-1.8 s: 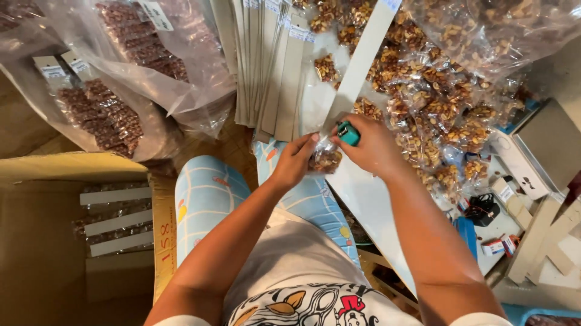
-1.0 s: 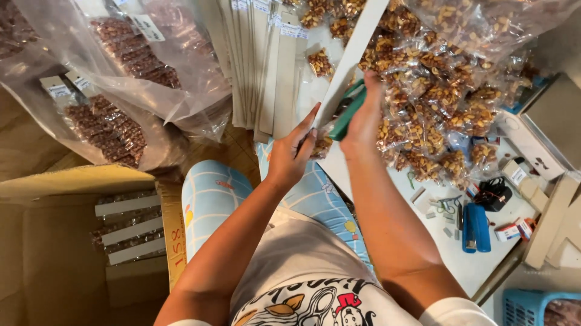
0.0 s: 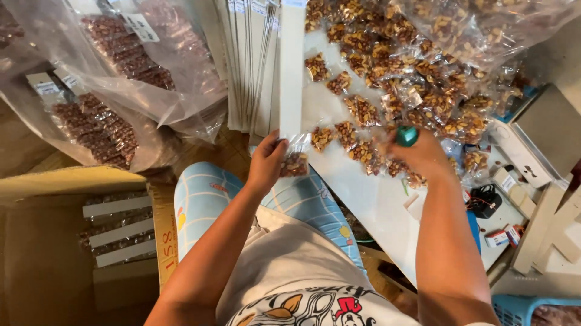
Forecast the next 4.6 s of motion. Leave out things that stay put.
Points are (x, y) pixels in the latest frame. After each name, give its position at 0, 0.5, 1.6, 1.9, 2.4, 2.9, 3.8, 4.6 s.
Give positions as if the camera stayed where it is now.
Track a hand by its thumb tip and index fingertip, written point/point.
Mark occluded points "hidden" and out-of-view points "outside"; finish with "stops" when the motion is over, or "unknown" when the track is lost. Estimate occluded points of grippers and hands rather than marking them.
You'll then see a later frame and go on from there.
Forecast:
teal stapler: (406, 136) (348, 125) (329, 108) (342, 134) (337, 123) (334, 122) (368, 128) (339, 121)
long labeled cardboard strip: (291, 72) (331, 60) (281, 104) (289, 88) (312, 70) (362, 78) (306, 103) (335, 93)
small clear nut packet: (385, 145) (317, 159) (294, 180) (296, 179) hidden hidden hidden hidden
small clear nut packet: (321, 139) (321, 139) (321, 139) (316, 162) (309, 158) (308, 161) (307, 167) hidden
small clear nut packet: hidden hidden hidden hidden hidden hidden (336, 148) (319, 164)
left hand: (287, 145)/(287, 135) (309, 136)/(316, 130) (288, 156)/(287, 155) (290, 145)/(287, 140) (298, 136)/(302, 131) (310, 140)/(314, 117) (310, 146)/(306, 138) (311, 147)/(314, 120)
right hand: (387, 151)/(394, 145) (319, 137)/(331, 129) (319, 125)/(324, 122) (326, 147)/(324, 141) (321, 129)/(326, 127) (358, 84)/(342, 101) (352, 137)/(349, 130) (358, 96)/(345, 99)

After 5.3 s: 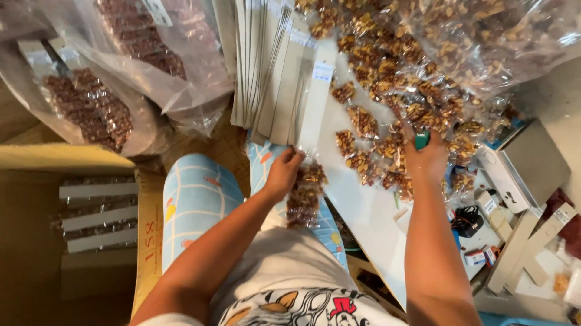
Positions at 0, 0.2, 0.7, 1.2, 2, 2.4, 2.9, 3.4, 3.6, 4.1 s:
teal stapler: (421, 139) (381, 152) (349, 142) (342, 140) (377, 137) (352, 135) (363, 127) (355, 126) (374, 139) (361, 139)
long labeled cardboard strip: (311, 127) (314, 130) (323, 128) (330, 144) (307, 138) (320, 135) (323, 137) (324, 141) (319, 143) (320, 140)
small clear nut packet: hidden (338, 172) (316, 169) (320, 173) (309, 168) hidden hidden hidden hidden hidden
small clear nut packet: hidden hidden hidden hidden (349, 143) (319, 158) (324, 160) (331, 165) (320, 162) hidden
small clear nut packet: hidden hidden hidden hidden hidden hidden hidden hidden (347, 142) (338, 156)
left hand: (307, 157)/(306, 153) (315, 163)/(308, 150) (310, 145)/(316, 139) (318, 152)/(324, 131) (312, 155)/(305, 150) (312, 140)/(318, 138) (312, 146)/(318, 131) (317, 151)/(322, 140) (307, 144)/(311, 141) (315, 138)/(314, 129)
right hand: (407, 147)/(419, 143) (363, 159)/(365, 153) (325, 146)/(334, 144) (372, 105)/(354, 110) (360, 149)/(360, 141) (328, 146)/(336, 139) (355, 109)/(353, 116) (350, 100)/(349, 107) (370, 150)/(378, 136) (340, 148)/(345, 141)

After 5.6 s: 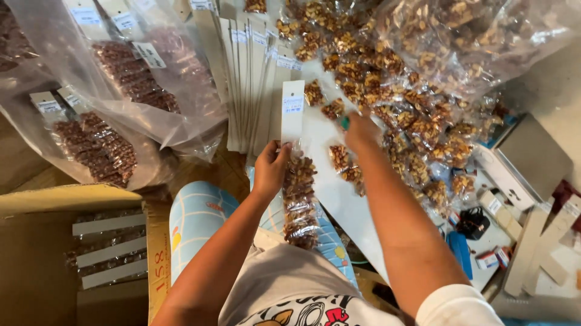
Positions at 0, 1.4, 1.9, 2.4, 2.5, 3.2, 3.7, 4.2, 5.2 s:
teal stapler: (345, 122) (325, 124) (363, 122) (341, 127) (341, 128) (352, 119) (392, 133) (394, 150) (387, 156)
long labeled cardboard strip: (295, 158) (311, 159) (292, 159) (306, 158) (306, 157) (301, 178) (36, 235) (73, 237) (110, 238)
small clear nut packet: hidden hidden (345, 129) (309, 144) (309, 143) hidden hidden hidden hidden
left hand: (287, 147)/(289, 146) (308, 147)/(309, 130) (285, 132)/(282, 128) (302, 125)/(305, 118) (301, 123)/(303, 116) (310, 154)/(306, 144) (41, 228)/(19, 226) (212, 205)/(213, 196) (274, 146)/(267, 140)
right hand: (341, 129)/(347, 119) (347, 99)/(337, 102) (343, 129)/(357, 123) (322, 124)/(325, 128) (321, 122)/(325, 125) (384, 93)/(366, 97) (392, 118)/(392, 118) (373, 154)/(395, 139) (368, 155)/(376, 154)

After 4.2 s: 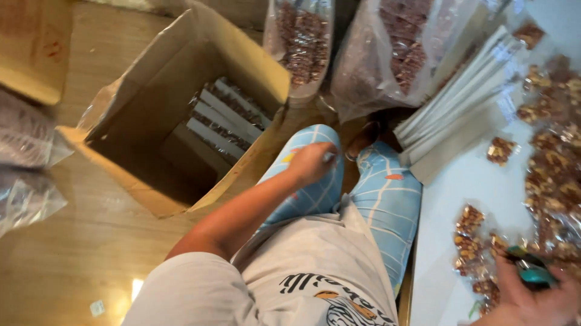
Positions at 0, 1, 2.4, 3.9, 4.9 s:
teal stapler: (531, 268) (511, 265) (503, 231) (496, 266) (489, 213)
long labeled cardboard strip: (267, 98) (247, 115) stops
long labeled cardboard strip: hidden (463, 120) (544, 157) (517, 148) (540, 151)
small clear nut packet: hidden (497, 248) (444, 218) (434, 210) hidden
small clear nut packet: hidden hidden hidden (446, 240) (436, 203)
left hand: (331, 159)/(336, 154) (417, 163)/(416, 153) (459, 201)/(462, 196) (451, 205)/(453, 189) (450, 180)/(452, 184)
right hand: (503, 251)/(544, 261) (494, 247)/(499, 252) (467, 212)/(478, 219) (471, 258)/(476, 258) (460, 207)/(465, 204)

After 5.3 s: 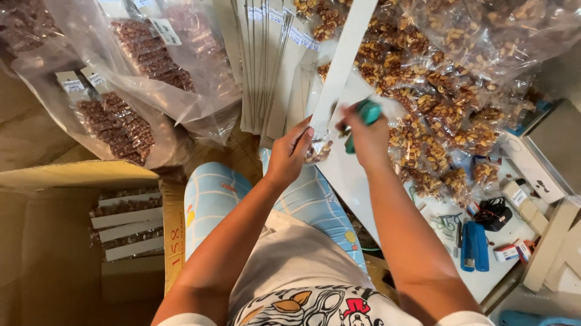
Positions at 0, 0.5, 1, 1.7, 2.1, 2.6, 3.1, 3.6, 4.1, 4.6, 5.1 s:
teal stapler: (363, 119) (354, 130) (395, 153) (382, 120) (359, 130) (394, 168) (360, 139) (368, 121) (373, 117) (357, 145) (343, 152)
long labeled cardboard strip: (343, 59) (394, 69) (316, 73) (357, 62) (407, 70) (308, 95) (354, 76) (365, 63) (337, 68) (343, 61) (364, 63)
small clear nut packet: (318, 149) (329, 156) (311, 164) hidden hidden hidden hidden hidden hidden hidden hidden
small clear nut packet: hidden hidden (368, 155) (334, 157) (321, 167) (308, 176) hidden hidden hidden hidden hidden
small clear nut packet: hidden hidden (374, 172) (374, 172) (372, 169) (369, 166) (326, 164) (334, 158) (336, 161) (329, 161) hidden
left hand: (312, 131)/(317, 119) (323, 143)/(330, 125) (306, 150)/(306, 142) (323, 140)/(325, 124) (332, 149)/(341, 125) (304, 154)/(304, 152) (321, 140)/(329, 141) (323, 139)/(328, 120) (318, 143)/(322, 129) (320, 138)/(326, 130) (324, 138)/(327, 144)
right hand: (343, 116)/(344, 117) (369, 103)/(356, 117) (381, 161)/(386, 150) (373, 97)/(372, 108) (384, 97)/(364, 112) (375, 175)/(384, 176) (331, 156)/(346, 144) (388, 84)/(370, 97) (396, 90)/(379, 96) (336, 145)/(344, 130) (332, 157)/(344, 151)

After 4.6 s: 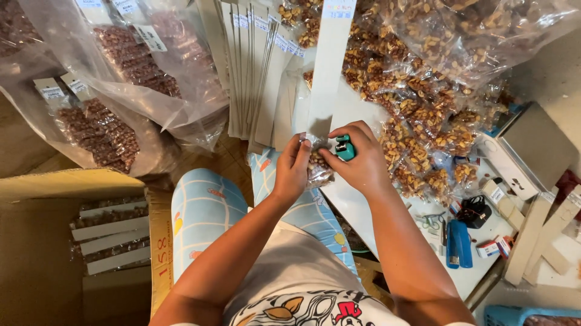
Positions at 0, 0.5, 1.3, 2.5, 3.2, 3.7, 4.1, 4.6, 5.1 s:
teal stapler: (344, 149) (331, 156) (322, 154) (353, 140) (340, 146) (324, 168) (334, 149) (354, 151) (377, 132)
long labeled cardboard strip: (329, 68) (348, 70) (287, 75) (317, 83) (311, 77) (310, 79) (329, 73) (326, 68) (301, 106)
small clear nut packet: (317, 165) hidden hidden (317, 171) (313, 167) (312, 165) (311, 164) (310, 162) (304, 192)
left hand: (308, 142)/(313, 135) (312, 142)/(315, 148) (302, 138)/(308, 154) (317, 147)/(314, 155) (312, 152)/(306, 148) (306, 148)/(307, 152) (315, 151)/(309, 153) (308, 139)/(303, 137) (308, 162)/(305, 155)
right hand: (324, 149)/(331, 134) (320, 160)/(332, 155) (315, 158)/(324, 154) (332, 142)/(337, 143) (319, 152)/(327, 149) (317, 157)/(318, 155) (322, 149)/(326, 150) (328, 154)/(335, 153) (352, 141)/(357, 143)

